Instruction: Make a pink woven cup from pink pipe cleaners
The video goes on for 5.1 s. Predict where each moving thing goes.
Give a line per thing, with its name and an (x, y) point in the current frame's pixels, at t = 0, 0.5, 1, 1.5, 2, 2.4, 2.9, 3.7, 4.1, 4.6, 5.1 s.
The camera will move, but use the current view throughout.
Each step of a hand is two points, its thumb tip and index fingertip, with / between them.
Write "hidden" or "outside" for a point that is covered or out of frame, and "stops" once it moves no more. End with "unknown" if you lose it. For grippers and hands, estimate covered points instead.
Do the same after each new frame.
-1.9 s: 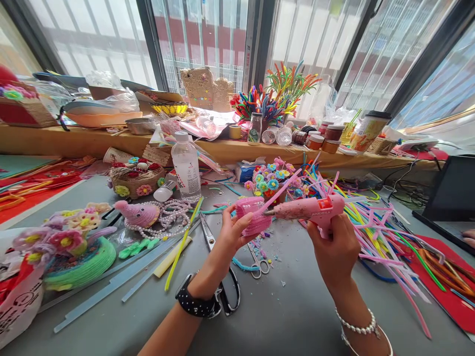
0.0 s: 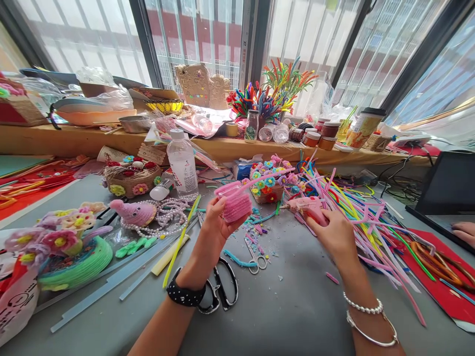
pink woven cup: (235, 202) (252, 212) (267, 223) (268, 223) (269, 224) (269, 225) (269, 224) (265, 224) stops
pink hot glue gun: (310, 209) (295, 226) stops
long pink pipe cleaner: (269, 176) (276, 185) (332, 208) (334, 208) (338, 207) (342, 208) (346, 206) (353, 207) (360, 208) (364, 208) (364, 209)
left hand: (228, 198)/(232, 188) (248, 210)/(244, 197) (264, 223)/(261, 210) (265, 225)/(265, 209) (265, 225)/(267, 210) (266, 228)/(269, 211) (264, 227)/(268, 210) (264, 225)/(265, 212) (264, 228)/(257, 213) stops
right hand: (306, 216)/(315, 222) (292, 215)/(294, 209) (300, 216)/(296, 215) (296, 220)/(295, 216) (297, 217)/(295, 220) (293, 218)/(293, 221) (294, 216)/(293, 219) (290, 218)/(290, 222) stops

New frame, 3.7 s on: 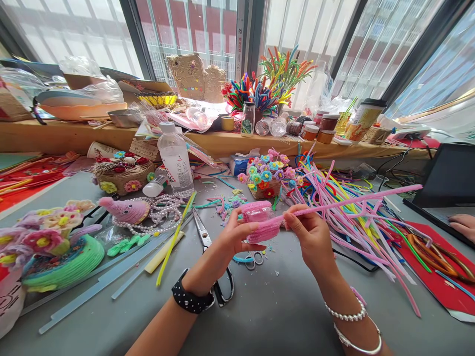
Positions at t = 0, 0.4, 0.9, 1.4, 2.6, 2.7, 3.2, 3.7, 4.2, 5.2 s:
long pink pipe cleaner: (350, 202) (357, 202) (362, 203) (362, 203) (323, 208) (323, 208) (317, 211) (317, 211) (320, 215) (275, 292)
left hand: (259, 222)/(260, 208) (259, 224)/(252, 208) (259, 224)/(253, 208) (261, 226)/(253, 209) (262, 226)/(253, 210) (263, 226)/(253, 210) (264, 227)/(251, 209) (261, 225)/(252, 209) (261, 225)/(253, 210) (245, 207)/(260, 204)
right hand: (286, 214)/(286, 218) (283, 216)/(284, 219) (283, 216)/(284, 219) (284, 215)/(283, 218) (268, 228)/(270, 220) (269, 229)/(270, 219) (266, 231)/(269, 220) (269, 229)/(267, 220) (269, 229)/(267, 221) (264, 251)/(270, 202)

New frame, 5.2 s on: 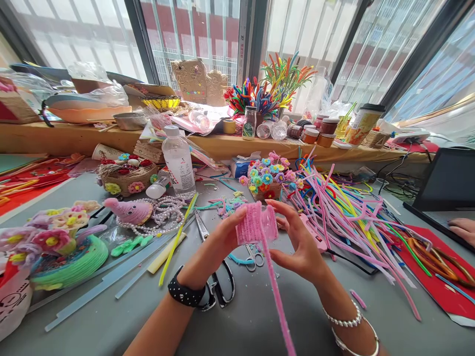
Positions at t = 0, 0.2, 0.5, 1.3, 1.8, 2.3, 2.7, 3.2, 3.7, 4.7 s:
pink woven cup: (257, 224) (259, 229) (261, 230) (259, 230) (259, 231) (260, 230) (248, 216) (236, 206) (250, 217) (248, 219)
long pink pipe cleaner: (276, 292) (247, 299) (248, 300) (250, 301) (255, 301) (260, 302) (292, 291) (289, 212) (318, 213) (335, 222)
left hand: (247, 208)/(262, 206) (250, 212)/(267, 211) (257, 215)/(271, 212) (263, 219)/(264, 213) (265, 224)/(261, 212) (265, 227)/(262, 212) (259, 219)/(248, 204) (252, 212)/(236, 194) (266, 225)/(245, 195) (262, 224)/(248, 205)
right hand: (265, 252)/(271, 204) (264, 250)/(269, 207) (265, 252)/(270, 210) (265, 250)/(263, 214) (265, 250)/(262, 217) (267, 250)/(264, 215) (278, 236)/(280, 196) (265, 237)/(262, 220) (258, 238)/(264, 205) (279, 222)/(275, 221)

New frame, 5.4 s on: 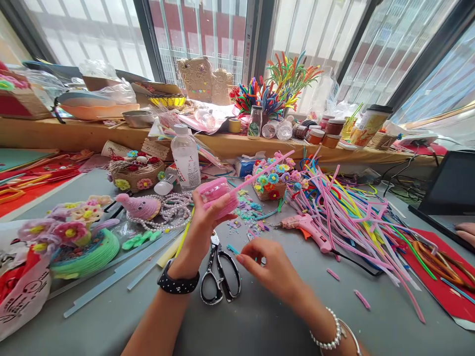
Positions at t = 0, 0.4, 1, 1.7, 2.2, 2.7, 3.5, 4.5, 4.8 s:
pink woven cup: (217, 198) (224, 193) (213, 191) (221, 188) (240, 197) (248, 200) (216, 195) (218, 194) (230, 198)
large black-handled scissors: (217, 252) (212, 254) (251, 253) (297, 233) (294, 185) (299, 190) (281, 214) (261, 230) (264, 229)
long pink pipe cleaner: (263, 171) (260, 162) (263, 149) (255, 151) (272, 173) (279, 182) (255, 166) (273, 166) (277, 184)
left hand: (230, 196)/(217, 186) (210, 186)/(221, 175) (193, 186)/(219, 174) (206, 187)/(218, 170) (240, 201)/(236, 182) (248, 203)/(239, 184) (224, 194)/(215, 180) (226, 193)/(216, 181) (234, 196)/(224, 185)
right hand: (237, 256)/(240, 264) (218, 277)/(219, 267) (258, 271)/(264, 266) (293, 274)/(289, 268) (275, 207)/(275, 208) (274, 217)/(276, 218) (269, 253)/(269, 236) (264, 272)/(264, 254) (267, 271)/(265, 254)

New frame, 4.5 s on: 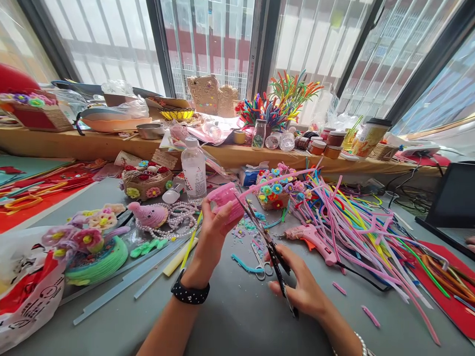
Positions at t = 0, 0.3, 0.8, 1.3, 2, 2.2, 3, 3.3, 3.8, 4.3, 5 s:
pink woven cup: (226, 204) (236, 208) (237, 209) (238, 211) (237, 212) (237, 212) (239, 214) (239, 214) (236, 212) (245, 218) (261, 229)
large black-handled scissors: (267, 240) (269, 239) (268, 239) (268, 242) (269, 245) (269, 246) (269, 246) (269, 246) (266, 244) (211, 248) (216, 241)
long pink pipe cleaner: (278, 178) (281, 195) (288, 200) (289, 197) (287, 198) (289, 199) (289, 199) (288, 198) (285, 216) (285, 216) hidden
left hand: (233, 203)/(224, 192) (241, 206)/(231, 195) (246, 209)/(234, 201) (246, 208)/(234, 203) (246, 209)/(232, 205) (245, 208)/(232, 206) (247, 210)/(235, 207) (248, 210)/(236, 207) (238, 208)/(234, 203) (249, 221)/(247, 200) (255, 217)/(264, 216)
right hand: (269, 284)/(269, 264) (272, 282)/(270, 265) (268, 284)/(267, 265) (264, 285)/(271, 277) (265, 286)/(275, 282) (266, 286)/(275, 284) (265, 285)/(276, 283) (266, 282)/(277, 284) (262, 272)/(265, 274) (219, 268)/(218, 262) (265, 243)/(265, 209)

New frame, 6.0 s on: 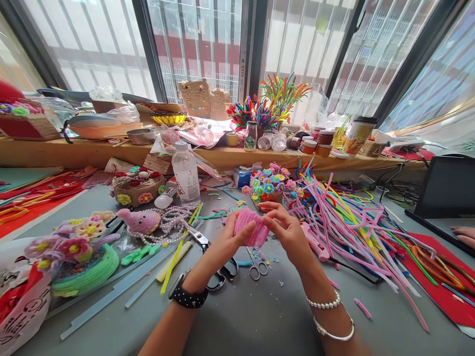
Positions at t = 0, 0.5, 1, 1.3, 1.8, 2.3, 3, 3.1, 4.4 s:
pink woven cup: (251, 228) (252, 229) (251, 229) (251, 231) (249, 232) (242, 227) (228, 213) (226, 211) (235, 214)
long pink pipe cleaner: hidden hidden hidden hidden hidden hidden hidden (259, 232) (264, 279)
left hand: (252, 221)/(250, 214) (261, 240)/(246, 208) (259, 237)/(249, 212) (258, 237)/(245, 213) (257, 241)/(248, 217) (254, 226)/(243, 222) (233, 206)/(226, 200) (232, 206)/(224, 200) (241, 213)/(229, 198)
right hand: (262, 219)/(261, 224) (263, 220)/(262, 228) (262, 220)/(261, 228) (261, 221)/(260, 228) (258, 221)/(259, 230) (271, 209)/(264, 215) (257, 222)/(254, 226) (260, 217)/(255, 219) (242, 227)/(251, 221)

